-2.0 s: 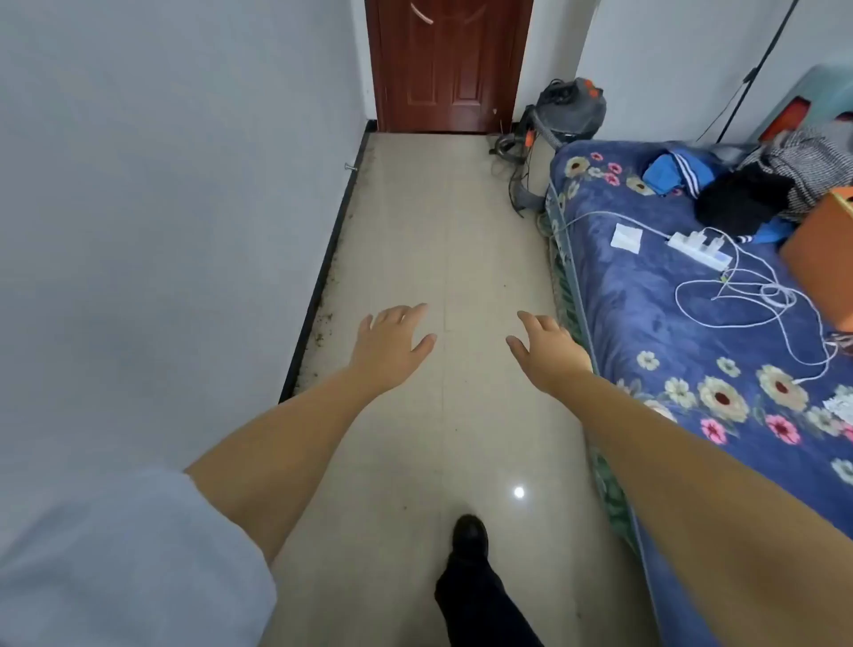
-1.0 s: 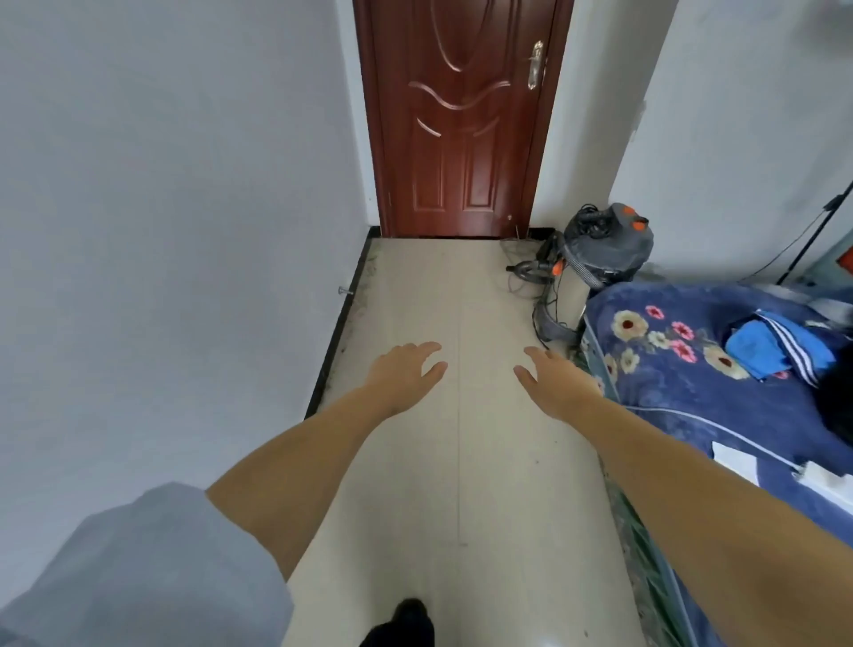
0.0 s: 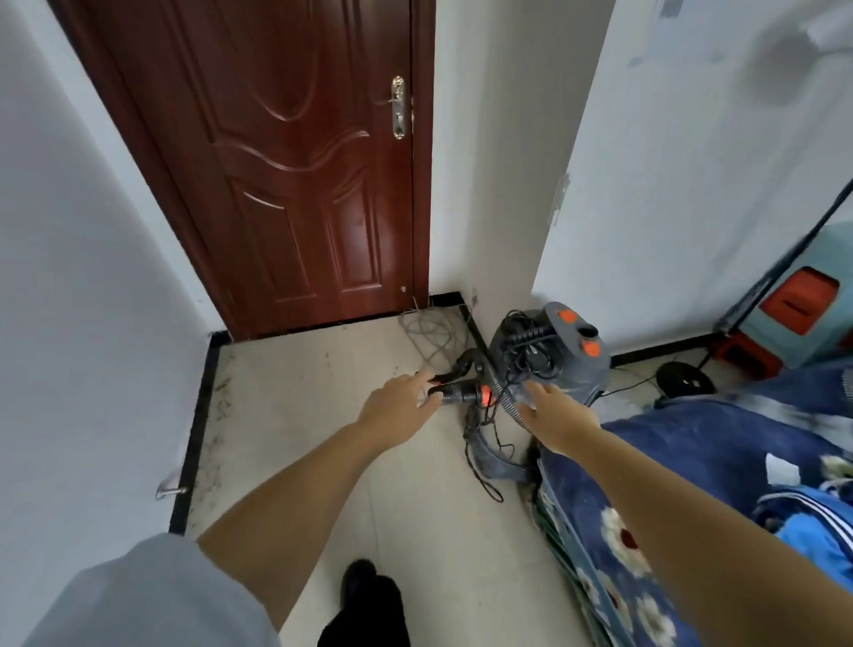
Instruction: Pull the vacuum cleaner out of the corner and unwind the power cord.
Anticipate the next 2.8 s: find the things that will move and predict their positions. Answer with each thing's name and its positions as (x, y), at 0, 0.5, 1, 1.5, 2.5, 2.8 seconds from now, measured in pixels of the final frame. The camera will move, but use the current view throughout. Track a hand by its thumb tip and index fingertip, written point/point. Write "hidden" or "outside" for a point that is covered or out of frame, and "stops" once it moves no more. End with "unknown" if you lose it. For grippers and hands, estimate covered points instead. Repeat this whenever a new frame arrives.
grey canister vacuum cleaner: (544, 371) (544, 371) (544, 371) (549, 375) (504, 394) (486, 400)
left hand: (439, 391)/(433, 372) (501, 291)/(501, 286) (525, 295)/(526, 290) (522, 329)/(520, 316) (466, 362)/(457, 347) (443, 370)/(433, 357)
right hand: (519, 400)/(522, 389) (539, 318)/(551, 321) (550, 322)/(544, 331) (552, 338)/(541, 349) (505, 365)/(500, 377) (483, 371)/(478, 387)

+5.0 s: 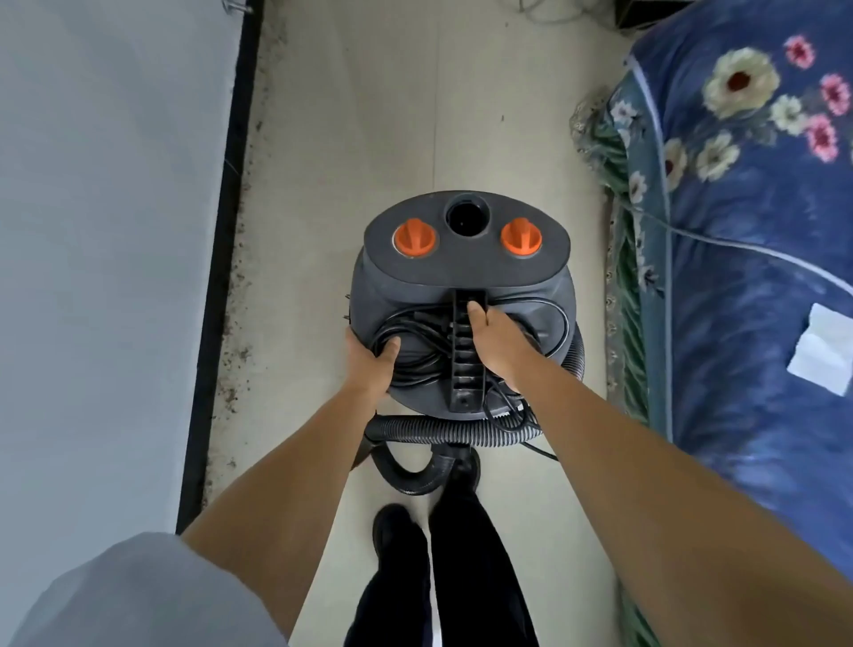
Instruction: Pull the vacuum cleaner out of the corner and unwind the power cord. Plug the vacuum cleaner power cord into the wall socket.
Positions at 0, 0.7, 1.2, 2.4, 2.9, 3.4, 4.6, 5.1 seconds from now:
grey canister vacuum cleaner: (462, 307) (464, 427) (455, 441) stops
black power cord with plug: (440, 347) (440, 347) (484, 538) (516, 527) outside outside hidden hidden
left hand: (396, 336)/(365, 324) (392, 517)/(360, 494) (413, 560)/(395, 520) (409, 553)/(428, 512) outside unknown
right hand: (475, 302)/(474, 320) (477, 499)/(476, 493) (557, 530)/(562, 490) (550, 575)/(565, 545) outside unknown

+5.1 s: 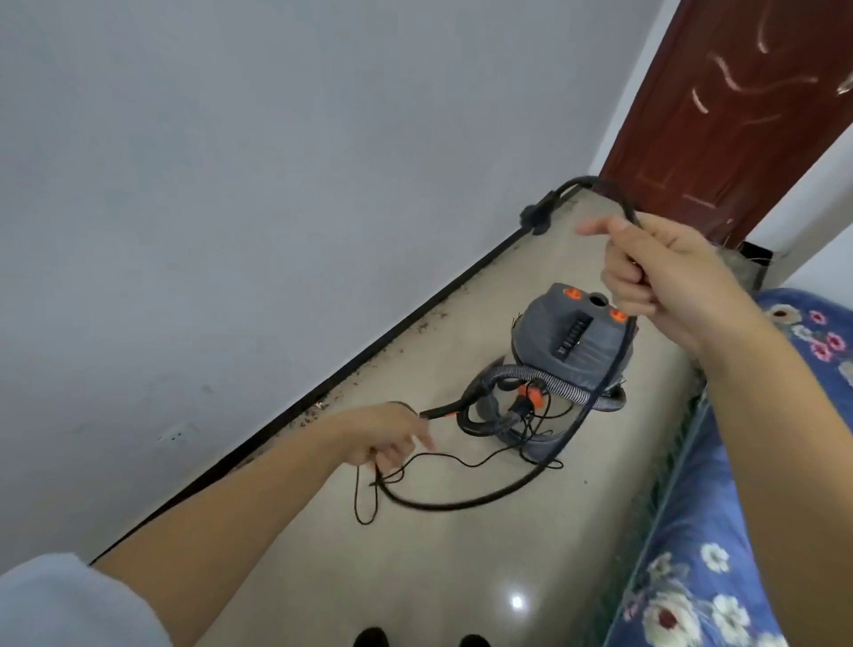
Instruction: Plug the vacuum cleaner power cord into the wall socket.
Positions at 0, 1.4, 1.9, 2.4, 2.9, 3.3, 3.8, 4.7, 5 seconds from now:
black power cord with plug: (500, 491) (218, 537) (217, 473) (220, 488) (222, 481) (212, 485) (204, 481) (427, 555) (427, 555)
left hand: (430, 434)/(429, 449) (246, 535)/(244, 507) (242, 472)/(241, 476) (227, 488)/(229, 495) (153, 458)/(133, 440) (159, 456)/(134, 440) (159, 456)/(147, 436) (144, 465)/(139, 449) (135, 417)/(134, 415)
right hand: (610, 216)/(578, 230) (133, 434)/(96, 459) (157, 412)/(147, 427) (195, 449)/(192, 459) (174, 447)/(171, 458) (175, 445)/(170, 456) (172, 439)/(169, 451) (181, 426)/(190, 417) (169, 396)/(179, 378)

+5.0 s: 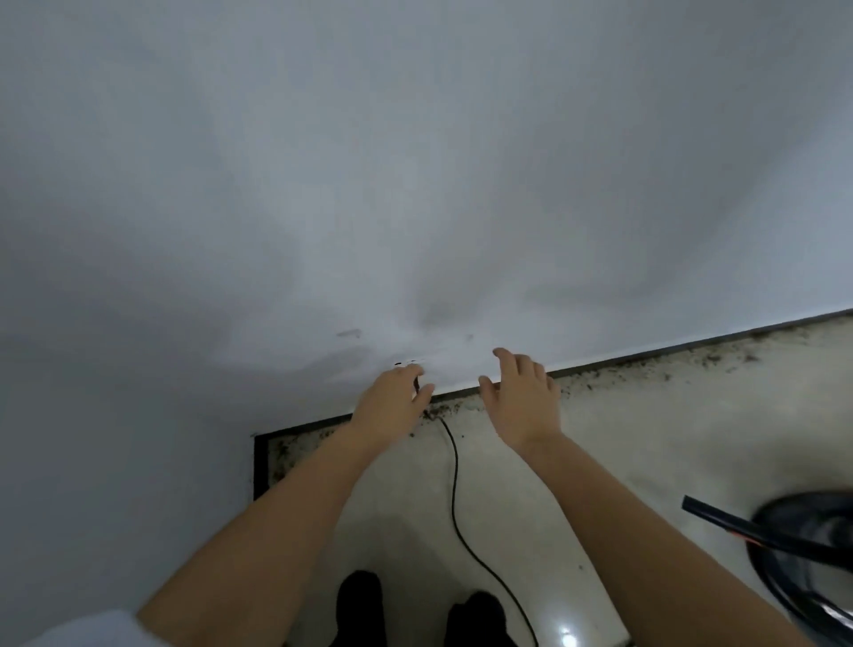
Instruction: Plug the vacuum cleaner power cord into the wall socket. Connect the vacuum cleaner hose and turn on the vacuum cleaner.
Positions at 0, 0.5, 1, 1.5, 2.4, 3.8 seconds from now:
ribbed vacuum hose with black and orange handle: (780, 538) (780, 538) (780, 538) (780, 538) outside outside
left hand: (432, 378)/(424, 364) outside unknown
right hand: (483, 372)/(496, 345) outside unknown

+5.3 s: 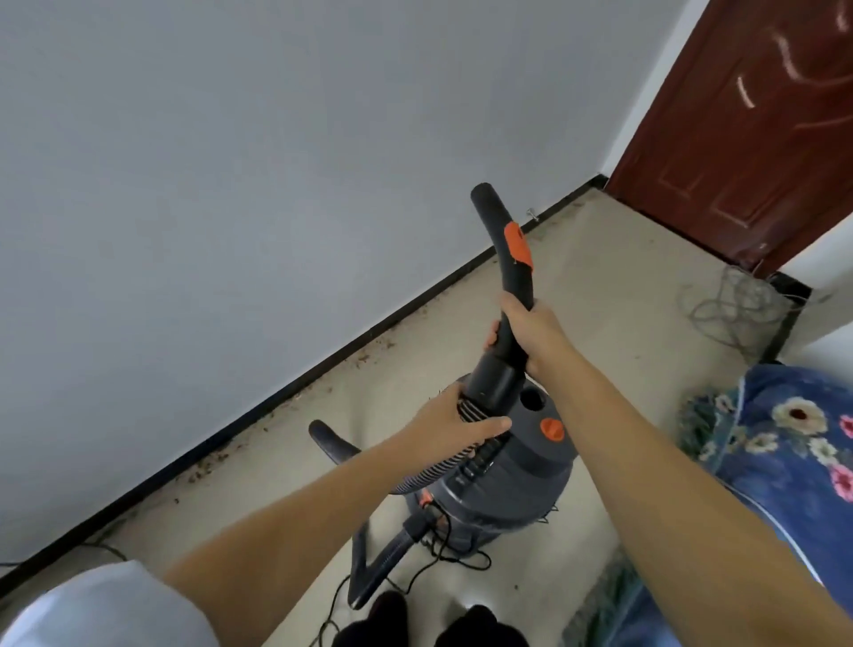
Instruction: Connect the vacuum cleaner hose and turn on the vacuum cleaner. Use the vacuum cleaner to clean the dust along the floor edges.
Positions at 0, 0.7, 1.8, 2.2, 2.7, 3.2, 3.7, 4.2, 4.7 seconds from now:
ribbed vacuum hose with black and orange handle: (493, 384) (488, 449) (494, 450) (424, 447) outside hidden outside outside outside
left hand: (513, 423)/(498, 403) (510, 460)/(493, 475) (513, 458)/(496, 468) (455, 465)/(435, 470) outside unknown
right hand: (492, 303)/(500, 314) (563, 426)/(551, 424) (535, 411)/(537, 409) (374, 370)/(377, 389) outside unknown

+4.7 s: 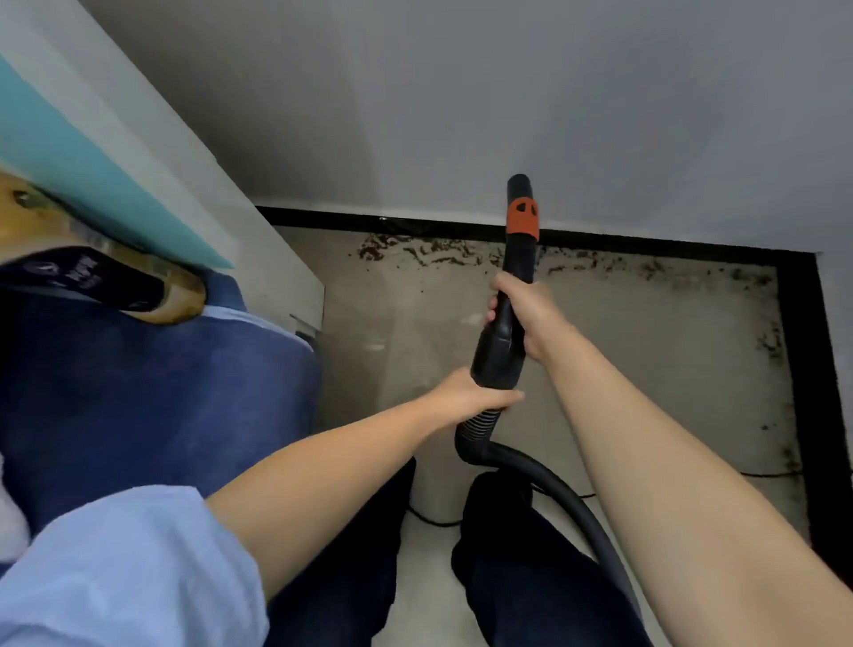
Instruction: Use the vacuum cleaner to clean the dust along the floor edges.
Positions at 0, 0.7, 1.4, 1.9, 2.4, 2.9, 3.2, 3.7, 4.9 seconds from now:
ribbed vacuum hose with black and orange handle: (497, 358) (449, 376) (436, 394) (425, 375) (405, 371) (387, 365) (398, 359) (381, 356) (410, 354)
left hand: (522, 397)/(510, 397) (462, 401)/(459, 398) (454, 415)/(449, 413) (438, 397)/(435, 393) (424, 389)/(422, 387) (403, 385)/(401, 383) (409, 383)/(407, 379) (400, 375)/(399, 375) (422, 376)/(419, 374)
right hand: (488, 291)/(496, 292) (437, 335)/(443, 338) (420, 357)/(425, 353) (418, 336)/(423, 334) (384, 335)/(389, 332) (376, 326)/(380, 325) (393, 321)/(398, 319) (362, 321)/(367, 319) (406, 315)/(411, 314)

